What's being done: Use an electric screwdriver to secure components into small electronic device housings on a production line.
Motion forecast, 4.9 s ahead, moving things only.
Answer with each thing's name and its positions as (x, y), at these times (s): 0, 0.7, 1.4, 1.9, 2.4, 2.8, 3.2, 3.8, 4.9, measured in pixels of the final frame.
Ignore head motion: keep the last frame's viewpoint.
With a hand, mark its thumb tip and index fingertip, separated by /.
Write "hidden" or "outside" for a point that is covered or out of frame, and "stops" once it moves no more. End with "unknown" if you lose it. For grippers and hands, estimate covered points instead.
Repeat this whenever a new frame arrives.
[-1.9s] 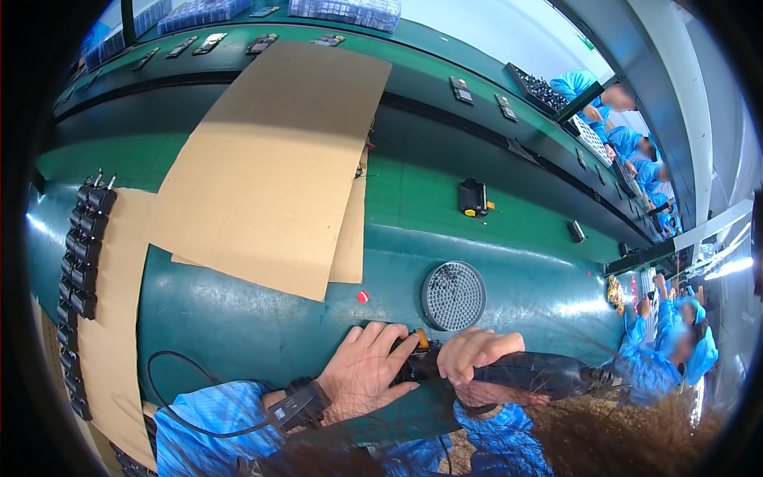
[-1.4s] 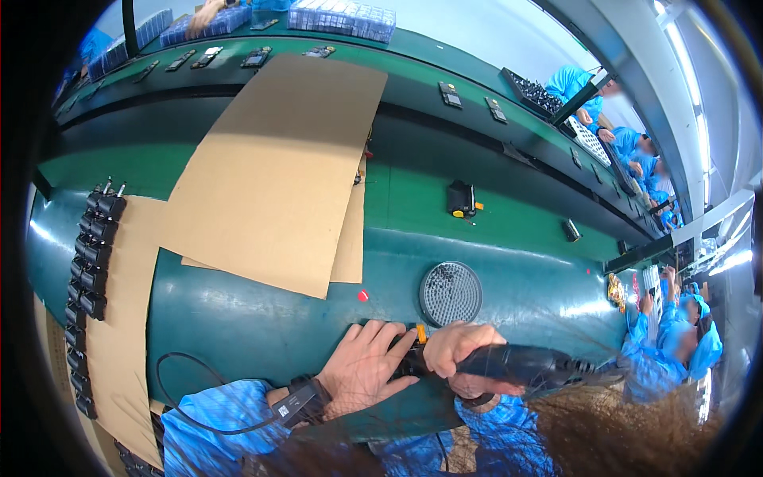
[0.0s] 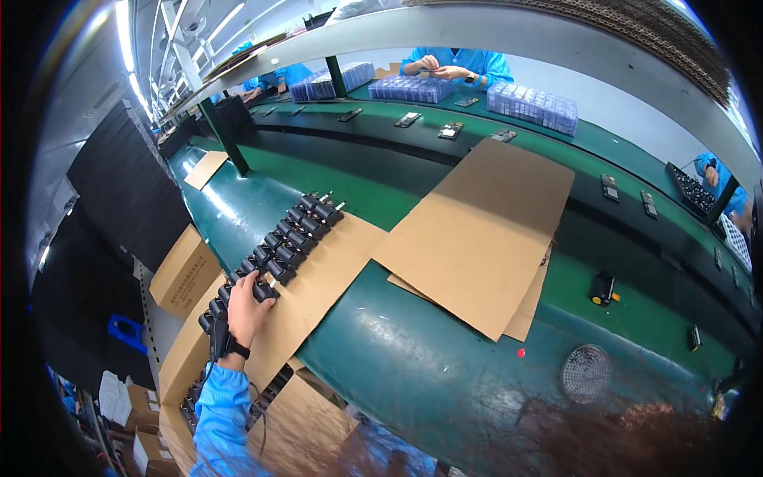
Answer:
black electric screwdriver: hidden (636, 412) (644, 402) (657, 411) (649, 395) (647, 401) (634, 432) (629, 424) (632, 438)
black device housing with orange ribbon: (265, 291) (289, 284) stops
black device housing with orange ribbon: (602, 290) (602, 290) (561, 403) (543, 416) (542, 418) (541, 417) (544, 416) (543, 416) (548, 411)
left hand: (271, 305)/(257, 274) (560, 304)/(587, 287) (541, 421)/(555, 385) (520, 435)/(545, 404) (517, 436)/(546, 404) (514, 436)/(540, 404) (518, 436)/(544, 404) (520, 437)/(545, 406) (537, 429)/(540, 419)
right hand: (669, 442)/(654, 415) (627, 426)/(616, 391) (640, 417)/(622, 386) (661, 442)/(640, 391) (658, 420)/(631, 383) (658, 433)/(633, 391) (638, 471)/(618, 414) (635, 461)/(610, 407) (643, 471)/(617, 429)

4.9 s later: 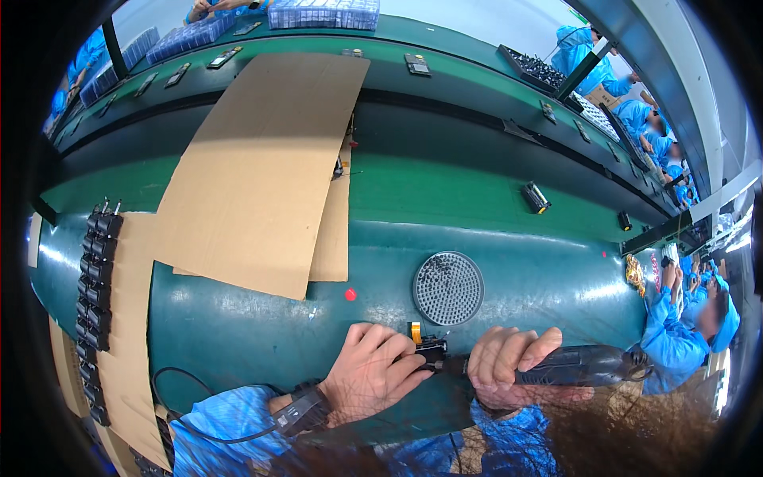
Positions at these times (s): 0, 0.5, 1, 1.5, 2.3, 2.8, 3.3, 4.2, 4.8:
black electric screwdriver: (554, 365) (559, 363) (558, 362) (555, 367) (530, 382) (526, 363) (563, 303) (556, 301) (522, 382)
left hand: (423, 375)/(419, 363) (420, 376)/(422, 364) (420, 377)/(422, 365) (420, 383)/(424, 337) (418, 382)/(422, 335) (409, 384)/(414, 335) stops
right hand: (590, 393)/(528, 366) (593, 390)/(531, 362) (595, 386)/(533, 357) (585, 399)/(522, 358) (536, 423)/(477, 366) (532, 408)/(471, 352) (598, 332)/(543, 286) (593, 327)/(536, 289) (502, 398)/(476, 366)

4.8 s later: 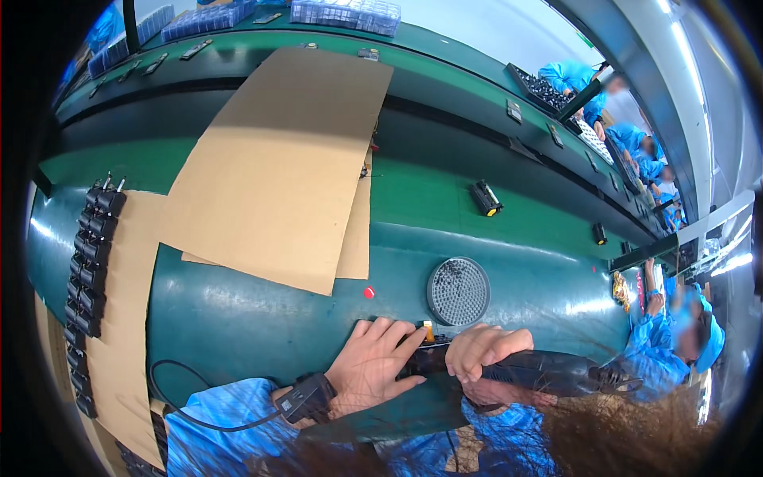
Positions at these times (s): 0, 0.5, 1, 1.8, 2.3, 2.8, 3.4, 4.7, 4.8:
black electric screwdriver: (536, 372) (528, 370) (498, 345) (568, 337) (558, 325) (547, 312) (542, 301) (561, 303) (559, 301)
black device housing with orange ribbon: (424, 359) (418, 359) (411, 359) (323, 346) (100, 368) hidden hidden hidden hidden
black device housing with orange ribbon: (485, 198) (485, 198) (485, 198) (485, 198) (485, 198) (485, 198) (447, 200) (434, 357) (434, 357)
right hand: (521, 385)/(495, 359) (536, 410)/(476, 358) (507, 391)/(436, 343) (579, 341)/(543, 319) (585, 335)/(545, 313) (547, 321)/(520, 289) (536, 322)/(512, 291) (590, 330)/(532, 289) (589, 329)/(532, 289)

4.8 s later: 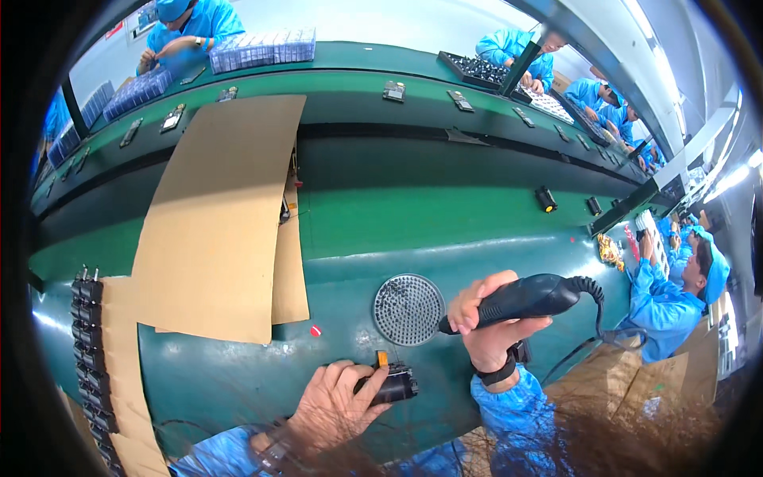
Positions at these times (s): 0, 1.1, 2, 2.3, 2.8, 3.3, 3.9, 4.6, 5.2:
black electric screwdriver: (515, 302) (528, 361) (498, 367) (494, 369) (490, 369) (491, 367) (487, 371) (477, 379) (542, 300)
left hand: (386, 409)/(386, 368) (387, 408)/(386, 367) (391, 408)/(388, 365) (384, 386)/(382, 368) (378, 376)/(374, 374) (380, 381)/(379, 374) (387, 402)/(384, 372) (388, 407)/(385, 373) (384, 408)/(384, 369)
right hand: (558, 326)/(482, 294) (580, 385)/(493, 357) (541, 401)/(449, 360) (536, 400)/(448, 361) (529, 410)/(441, 360) (533, 404)/(441, 359) (526, 412)/(435, 362) (500, 424)/(427, 369) (586, 322)/(516, 286)

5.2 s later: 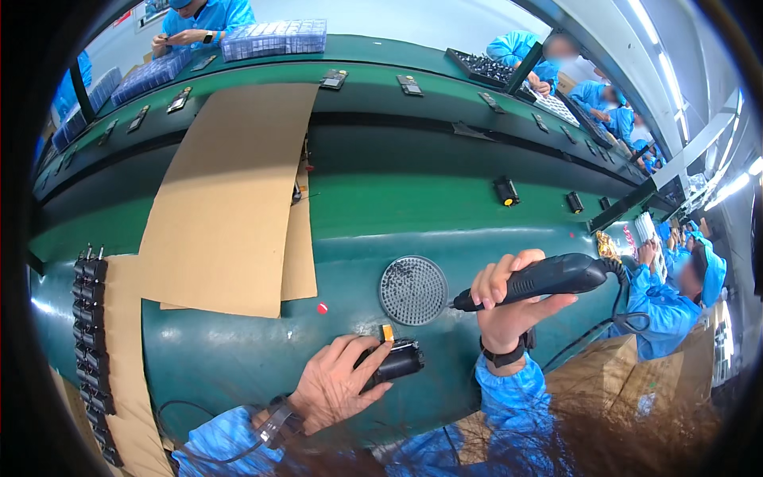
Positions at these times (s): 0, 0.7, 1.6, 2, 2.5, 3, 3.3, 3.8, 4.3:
black electric screwdriver: (539, 280) (519, 273) (537, 309) (485, 360) (474, 360) (462, 352) (511, 337) (509, 291) (489, 302)
black device housing with orange ribbon: (397, 361) (396, 363) (399, 361) (393, 365) (389, 366) (386, 366) (393, 362) (365, 371) (291, 380)
right hand: (580, 303)/(515, 267) (554, 290)/(493, 263) (585, 333)/(514, 297) (530, 396)/(437, 350) (516, 399)/(423, 347) (495, 393)/(412, 345) (551, 366)/(471, 326) (530, 315)/(476, 279) (493, 328)/(455, 286)

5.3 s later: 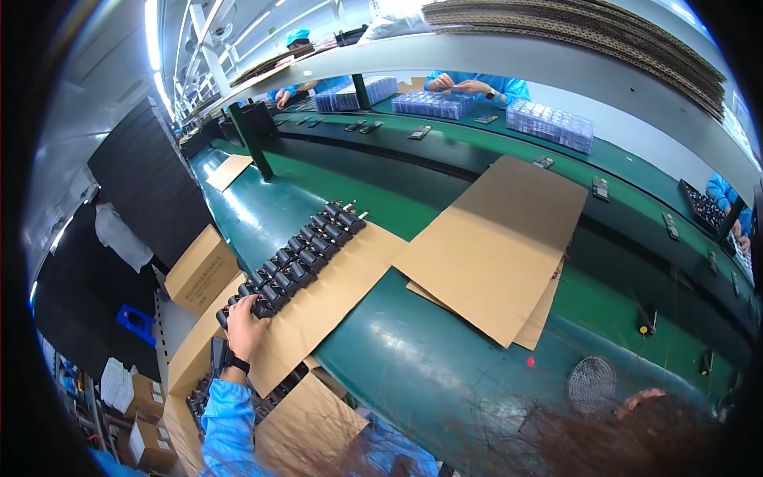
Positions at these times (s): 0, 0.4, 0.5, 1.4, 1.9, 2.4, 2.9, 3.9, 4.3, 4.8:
black electric screwdriver: (645, 407) (649, 405) (652, 410) (642, 395) (650, 406) (665, 412) (645, 401) (638, 437) (628, 437) (626, 427)
black device housing with orange ribbon: (647, 320) (647, 320) (647, 320) (631, 309) (573, 419) (553, 421) (552, 422) (555, 418) stops
left hand: (266, 323)/(255, 297) (367, 348)/(371, 315) (458, 379)/(488, 353) (604, 310)/(623, 293) (529, 433)/(558, 403) (514, 440)/(545, 415) (513, 445)/(548, 416) (522, 443)/(549, 414) stops
right hand: (659, 425)/(646, 397) (651, 416)/(643, 388) (646, 421)/(641, 391) (631, 398)/(626, 380) (644, 419)/(640, 386) (674, 431)/(655, 394) (653, 434)/(632, 385) (644, 474)/(622, 421) (626, 474)/(606, 420) (625, 460)/(601, 414)

